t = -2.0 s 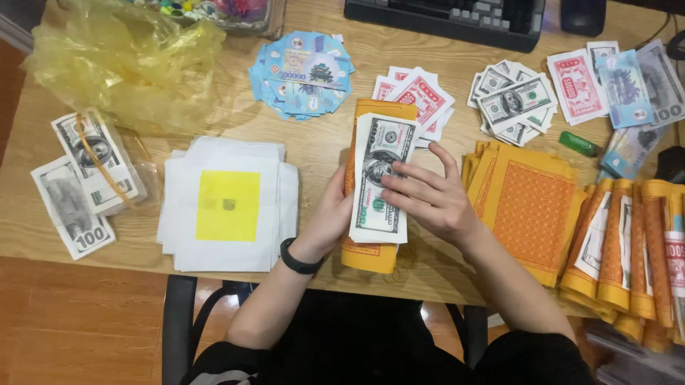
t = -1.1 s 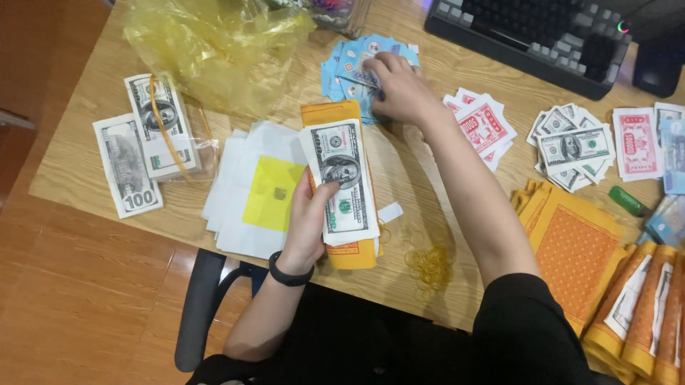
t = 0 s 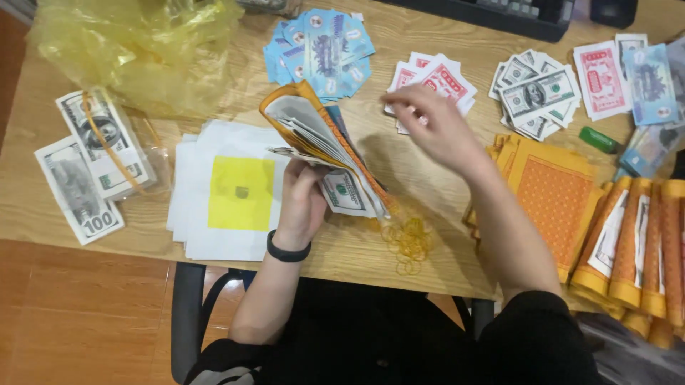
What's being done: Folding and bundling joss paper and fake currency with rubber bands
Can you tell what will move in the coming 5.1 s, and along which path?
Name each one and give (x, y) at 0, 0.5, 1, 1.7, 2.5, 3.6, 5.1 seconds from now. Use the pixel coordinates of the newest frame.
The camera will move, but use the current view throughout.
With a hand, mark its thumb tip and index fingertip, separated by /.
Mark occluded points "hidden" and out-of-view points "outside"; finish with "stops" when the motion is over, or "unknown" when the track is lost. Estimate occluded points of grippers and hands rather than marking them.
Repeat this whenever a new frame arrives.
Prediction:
folded orange joss paper bundle with fake dollar bill: (326, 153) (344, 158) (350, 165) (386, 179) (389, 179) (396, 169) (422, 177)
blue fake banknote: (338, 123) (364, 132) (370, 137) hidden hidden hidden hidden
red and white joss banknote: (441, 86) (425, 107) (427, 106) (408, 185) (411, 182) (399, 181) hidden
left hand: (328, 169)/(326, 144) (341, 177)/(345, 163) (348, 180)/(354, 166) (381, 167)/(368, 145) (393, 179)/(383, 148) (385, 174)/(386, 146) (432, 184)/(438, 175)
right hand: (394, 112)/(382, 103) (433, 115)/(416, 81) (433, 117)/(417, 80) (405, 196)/(423, 200) (443, 200)/(434, 176) (429, 212)/(433, 208) (418, 198)/(421, 197)

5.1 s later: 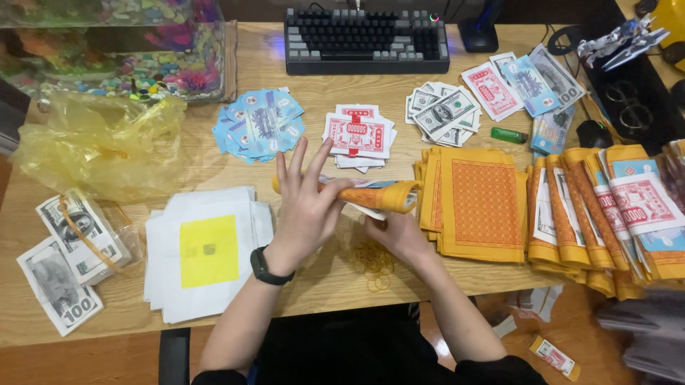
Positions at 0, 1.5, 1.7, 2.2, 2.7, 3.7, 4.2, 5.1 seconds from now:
folded orange joss paper bundle with fake dollar bill: (351, 195) (346, 203) (349, 202) (333, 175) (346, 194) (351, 172) (337, 171) (347, 189)
red and white joss banknote: hidden (347, 216) (351, 217) hidden hidden (350, 181) (335, 188) (360, 203)
left hand: (351, 194)/(350, 184) (333, 209)/(333, 199) (339, 209)/(339, 197) (352, 197)/(349, 196) (283, 233)/(299, 189) (323, 193)/(310, 163) (304, 192)/(293, 173) (334, 196)/(332, 181)
right hand: (360, 216)/(365, 216) (364, 215)/(371, 184) (357, 206)/(360, 190) (360, 191)/(358, 190) (350, 198)/(354, 185) (369, 174)/(359, 171) (354, 186)/(348, 190) (365, 231)/(367, 196)

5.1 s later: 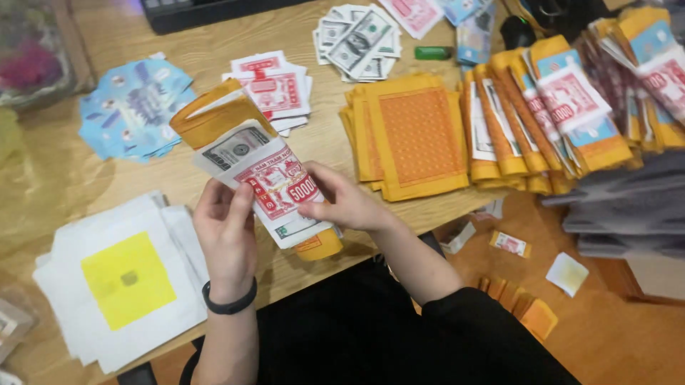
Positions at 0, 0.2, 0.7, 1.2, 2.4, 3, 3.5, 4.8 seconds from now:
folded orange joss paper bundle with fake dollar bill: (260, 173) (312, 179) (600, 74) (572, 85) hidden hidden hidden hidden
red and white joss banknote: (280, 184) (322, 184) (600, 63) (569, 83) hidden hidden hidden hidden
orange patterned joss paper sheet: (417, 137) (417, 137) (417, 137) (417, 137) (399, 123) (288, 187) (273, 201) (211, 178)
white joss paper sheet with yellow square: (128, 279) (128, 279) (128, 279) (128, 279) (128, 279) (125, 282) (124, 271) (169, 183)
left hand: (246, 187)/(239, 170) (293, 178)/(288, 161) (292, 189)/(298, 179) (298, 190)/(309, 188) (102, 272)/(103, 260) (172, 256)/(124, 241) (133, 272)/(115, 260) (223, 220)/(176, 170)
right hand: (296, 213)/(287, 173) (338, 207)/(317, 190) (585, 101)/(621, 60) (548, 97)/(591, 89) (433, 80)/(422, 56) (306, 146)/(305, 139) (298, 174)/(272, 173) (207, 216)/(207, 168)

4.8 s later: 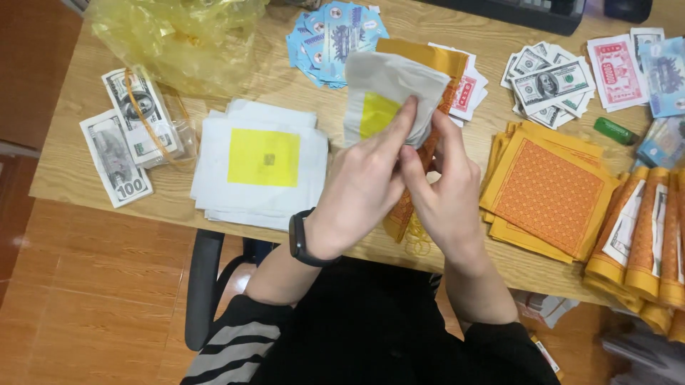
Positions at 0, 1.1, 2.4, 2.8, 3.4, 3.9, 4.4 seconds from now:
orange patterned joss paper sheet: (428, 123) (443, 114) (474, 109) (447, 167) (458, 217) (415, 158) (416, 162)
white joss paper sheet with yellow square: (391, 107) (439, 160) (461, 140) (440, 197) hidden hidden hidden
left hand: (404, 161)/(412, 100) (406, 154)/(411, 119) (387, 153)/(391, 124) (383, 162)/(400, 150) (455, 213)/(468, 199) (414, 155)/(416, 145) (415, 154)/(420, 143)
right hand: (407, 149)/(430, 113) (494, 147)/(493, 130) (509, 139)/(527, 101) (513, 170)/(505, 148) (485, 169)/(457, 145) (521, 96)/(503, 90) (547, 101)/(545, 70)

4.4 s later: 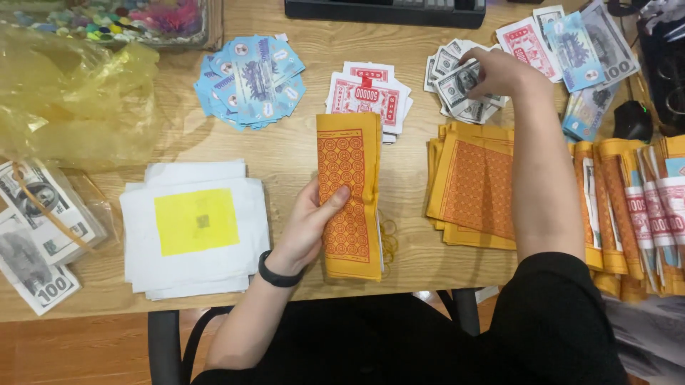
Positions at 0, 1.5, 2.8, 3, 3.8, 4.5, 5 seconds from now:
orange patterned joss paper sheet: (350, 196) (343, 193) (240, 190) (233, 197) (226, 194) (236, 191) (249, 190)
fake hundred-dollar bill: (466, 81) (471, 68) (235, 188) (229, 195) (221, 193) (213, 187) (243, 191)
blue fake banknote: (254, 80) (254, 80) (254, 80) (246, 76) (245, 40) (253, 172) (275, 167)
left hand: (345, 191)/(350, 174) (339, 183)/(346, 170) (238, 199)/(225, 174) (231, 205)/(221, 189) (223, 202)/(214, 182) (240, 196)/(235, 161) (263, 199)/(259, 166)
right hand: (469, 99)/(461, 67) (483, 69)/(496, 76) (247, 75)/(262, 97) (226, 70)/(249, 54) (266, 45)/(267, 38) (250, 179)/(233, 145) (282, 161)/(261, 159)

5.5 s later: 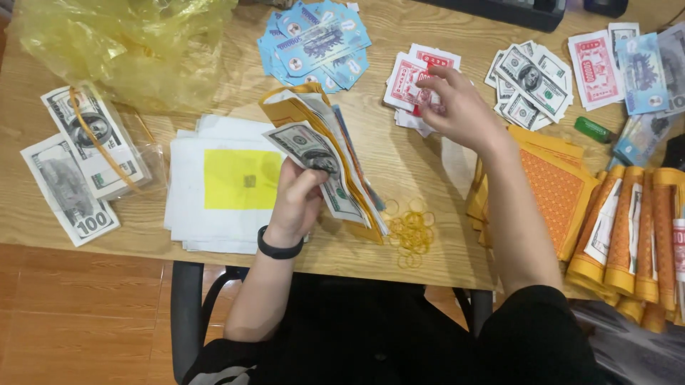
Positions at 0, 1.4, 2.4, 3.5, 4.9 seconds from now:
orange patterned joss paper sheet: (324, 163) (373, 165) (354, 149) (288, 120) (408, 219)
fake hundred-dollar bill: (316, 168) (371, 152) (354, 146) (282, 129) (397, 217)
red and white joss banknote with red strip: (423, 86) (399, 157) (378, 139) (304, 134) (399, 228)
left hand: (325, 175)/(322, 158) (363, 165)/(360, 128) (351, 144)/(338, 119) (283, 137)/(282, 110) (413, 214)/(417, 206)
right hand: (421, 107)/(418, 85) (401, 187)/(379, 167) (380, 243)/(386, 167) (404, 193)/(400, 188) (433, 210)/(424, 188)

